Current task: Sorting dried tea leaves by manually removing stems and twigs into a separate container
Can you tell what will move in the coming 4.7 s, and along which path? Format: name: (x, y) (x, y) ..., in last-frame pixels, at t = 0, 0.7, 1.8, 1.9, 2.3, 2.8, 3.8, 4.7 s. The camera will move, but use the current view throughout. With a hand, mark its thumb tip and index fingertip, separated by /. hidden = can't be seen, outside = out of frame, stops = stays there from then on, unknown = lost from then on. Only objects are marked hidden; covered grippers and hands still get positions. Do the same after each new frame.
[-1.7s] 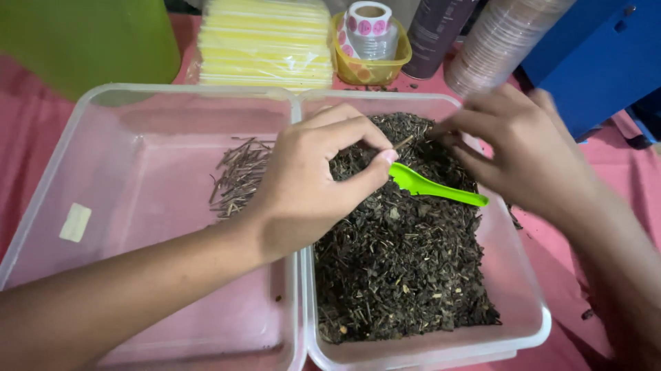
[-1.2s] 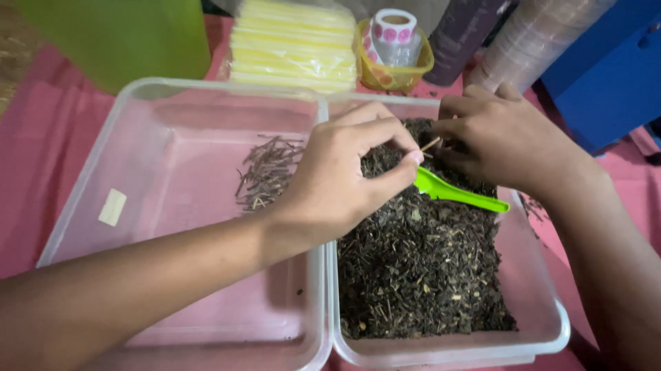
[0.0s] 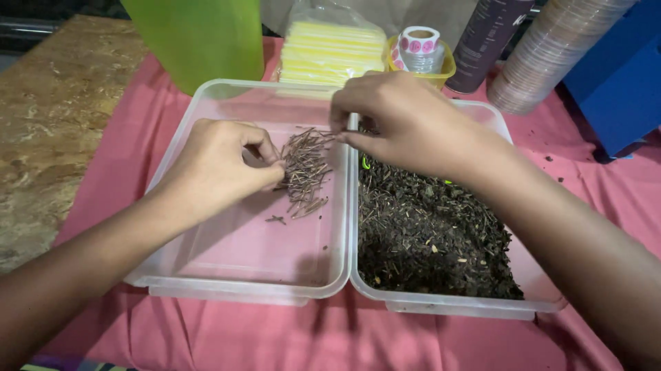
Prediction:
green plastic spoon: (448, 182) (448, 182) (451, 144) (462, 146) stops
left hand: (272, 171)/(274, 177) (367, 115)/(365, 106) (393, 115)/(399, 110) (376, 100)/(387, 104) (373, 106)/(383, 104) (377, 108)/(384, 103) (401, 119)/(404, 104) (427, 153)/(426, 130)
right hand: (346, 135)/(340, 133) (455, 154)/(468, 157) (446, 152)/(448, 124) (414, 168)/(408, 160) (380, 191)/(374, 184) (381, 195)/(386, 186) (431, 171)/(432, 169) (438, 153)/(436, 151)

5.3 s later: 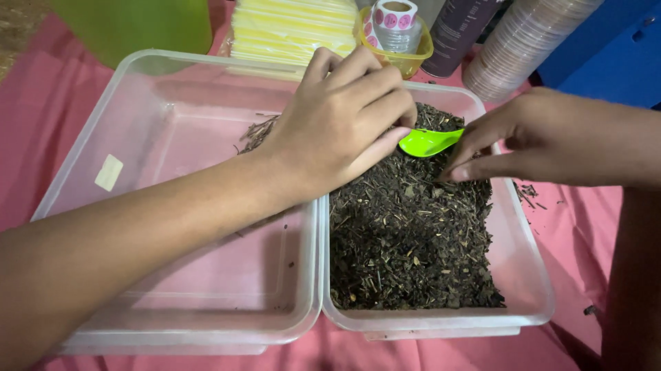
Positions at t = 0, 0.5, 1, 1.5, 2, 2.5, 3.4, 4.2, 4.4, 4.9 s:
left hand: (409, 127)/(399, 121) (409, 119)/(398, 112) (433, 157)/(419, 152) (438, 135)/(413, 144) (423, 133)/(414, 135) (418, 132)/(407, 139) (419, 139)/(413, 132) (347, 67)/(348, 59) (232, 112)/(238, 123) (292, 144)/(319, 131)
right hand: (459, 182)/(442, 181) (483, 177)/(487, 185) (483, 152)/(485, 159) (448, 154)/(440, 159) (453, 155)/(444, 153) (508, 170)/(490, 175) (474, 163)/(481, 159) (379, 175)/(387, 171) (307, 163)/(313, 150) (468, 131)/(471, 94)

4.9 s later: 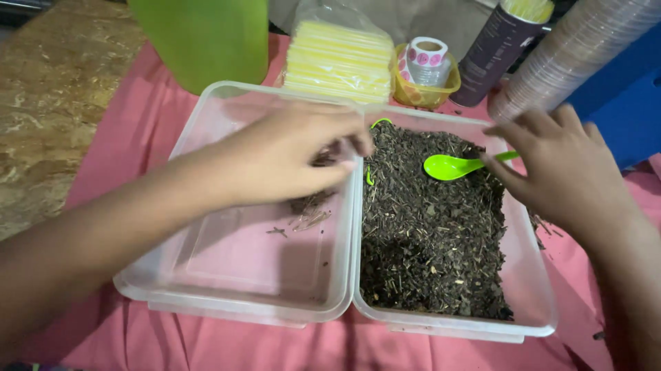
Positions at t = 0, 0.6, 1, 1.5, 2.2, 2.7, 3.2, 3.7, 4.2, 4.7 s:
green plastic spoon: (469, 165) (487, 159) (515, 150) (451, 142) (442, 164) (439, 145) (438, 165) (475, 135) (445, 166) (449, 165)
left hand: (342, 167)/(363, 158) (381, 134)/(393, 115) (364, 134)/(384, 115) (378, 139)/(372, 112) (382, 138)/(375, 114) (386, 142)/(380, 118) (388, 140)/(389, 126) (392, 146)/(395, 125) (410, 157)/(402, 153) (407, 143)/(414, 139)
right hand: (487, 161)/(492, 130) (504, 169)/(519, 164) (530, 150)/(539, 162) (471, 153)/(461, 140) (483, 158)/(457, 154) (466, 159)/(447, 146) (474, 165)/(441, 155) (506, 147)/(495, 134) (470, 167)/(456, 164) (403, 224)/(390, 206)

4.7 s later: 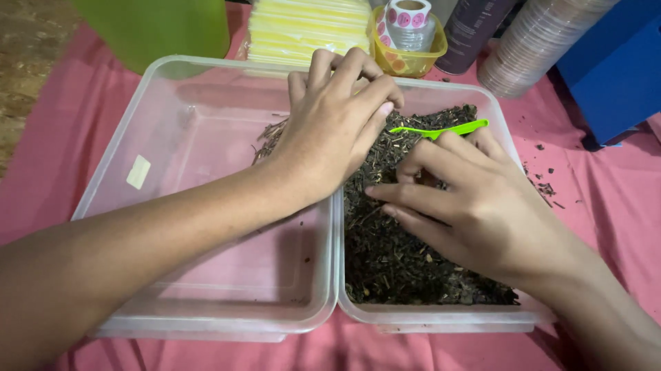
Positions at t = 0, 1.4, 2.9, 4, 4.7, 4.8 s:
small bunch of thin tea twigs: hidden hidden (422, 125) (431, 154) (423, 128) (421, 129)
left hand: (387, 112)/(394, 106) (415, 139)/(405, 125) (410, 131)/(404, 124) (433, 149)/(425, 143) (416, 125)/(405, 120) (415, 124)/(407, 124)
right hand: (387, 208)/(370, 188) (447, 140)/(441, 124) (438, 164)/(449, 145) (441, 162)/(444, 147) (421, 176)/(414, 168) (424, 172)/(424, 169)

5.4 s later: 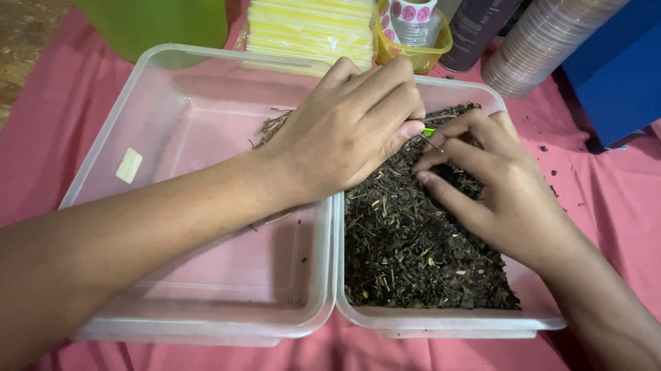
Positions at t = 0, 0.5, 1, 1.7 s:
small bunch of thin tea twigs: (428, 129) (432, 115) (430, 108) (428, 126)
right hand: (423, 177)/(417, 165) (507, 19)/(511, 25) (480, 124)/(485, 125) (466, 121)/(462, 112)

